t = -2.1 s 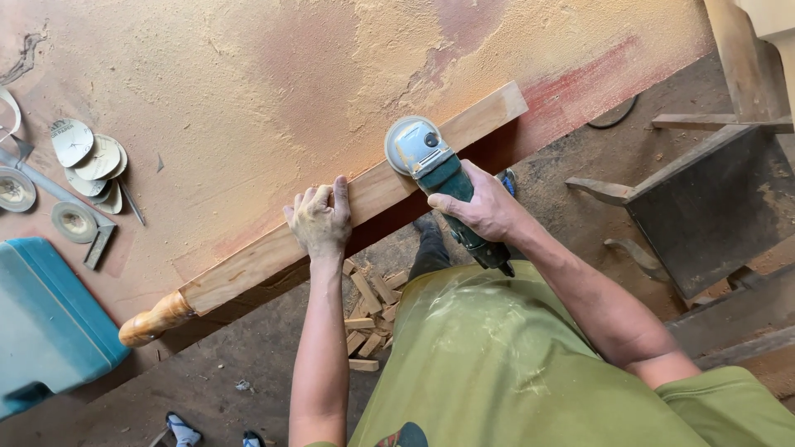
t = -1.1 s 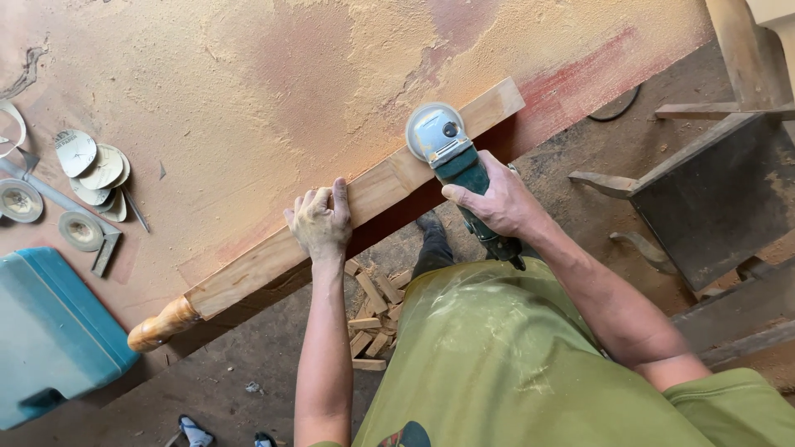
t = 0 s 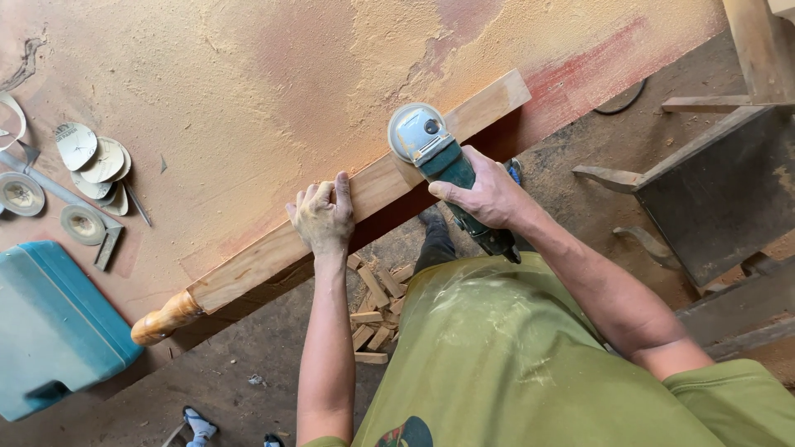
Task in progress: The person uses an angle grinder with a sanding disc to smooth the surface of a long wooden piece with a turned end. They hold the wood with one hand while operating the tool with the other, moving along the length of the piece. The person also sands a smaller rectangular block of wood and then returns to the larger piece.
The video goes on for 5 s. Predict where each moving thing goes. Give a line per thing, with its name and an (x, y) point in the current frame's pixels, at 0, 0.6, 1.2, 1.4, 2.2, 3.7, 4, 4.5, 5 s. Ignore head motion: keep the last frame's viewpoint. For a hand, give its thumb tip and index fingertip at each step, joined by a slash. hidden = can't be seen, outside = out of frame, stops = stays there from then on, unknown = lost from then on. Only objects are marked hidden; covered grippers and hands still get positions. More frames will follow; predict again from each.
teal angle grinder: (447, 168) (460, 165) (452, 183) (458, 181) (533, 146) (693, 278) (606, 342) (496, 330) (485, 311)
long wooden leg with turned end: (338, 206) (339, 206) (341, 204) (341, 204) (345, 206) outside outside (436, 389) (444, 352)
left hand: (347, 173)/(340, 197) (347, 173)/(340, 195) (347, 172)/(341, 194) (347, 173)/(341, 195) (345, 175)/(339, 198) (438, 355)/(389, 386) outside (430, 397)/(404, 410) (440, 395)/(434, 399)
right hand: (429, 186)/(448, 170) (443, 186)/(461, 168) (436, 201)/(452, 181) (440, 201)/(458, 181) (509, 160)/(526, 146) (662, 291)/(669, 276) (589, 371)/(594, 343) (494, 355)/(499, 327) (488, 334)/(486, 306)

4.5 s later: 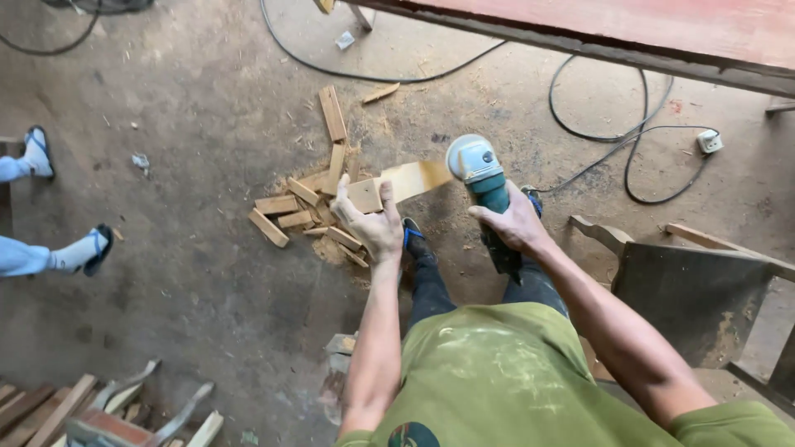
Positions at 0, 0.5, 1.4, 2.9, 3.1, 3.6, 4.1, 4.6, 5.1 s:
teal angle grinder: (488, 192) (476, 188) (436, 197) (443, 200) (446, 199) (448, 195) (437, 197) (445, 193) (443, 193)
long wooden leg with turned end: (400, 183) (421, 176) (396, 181) (402, 183) stops
left hand: (389, 183)/(347, 178) (384, 209)/(374, 209) (367, 206)/(364, 208) (370, 208)/(367, 211) (370, 207)/(367, 211) (369, 205)/(365, 209) (372, 206)/(368, 210) stops
right hand: (469, 211)/(489, 198) (464, 206)/(476, 190) (427, 214)/(438, 200) (435, 216)/(445, 199) (438, 215)/(448, 198) (439, 211)/(449, 195) (431, 214)/(441, 198) (438, 210)/(448, 193) (436, 211)/(446, 194)

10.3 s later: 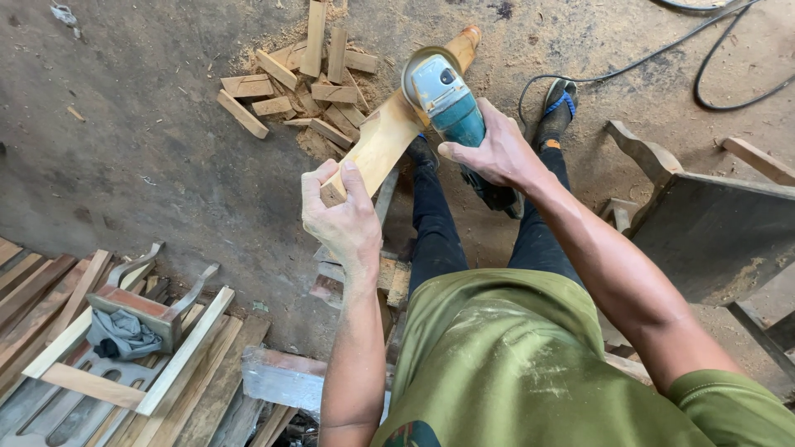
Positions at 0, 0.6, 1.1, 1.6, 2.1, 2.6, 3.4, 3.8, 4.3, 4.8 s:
teal angle grinder: (457, 119) (450, 131) (460, 126) (461, 132) (463, 130) (467, 127) (465, 126) (470, 124) (470, 126) (462, 138)
right hand: (445, 147)/(464, 117) (439, 161)/(455, 127) (449, 157)/(467, 126) (450, 164)/(467, 131) (451, 160)/(469, 127) (452, 155)/(470, 125) (452, 156)/(471, 126) (457, 154)/(475, 124) (459, 154)/(477, 125) (450, 168)/(466, 134)

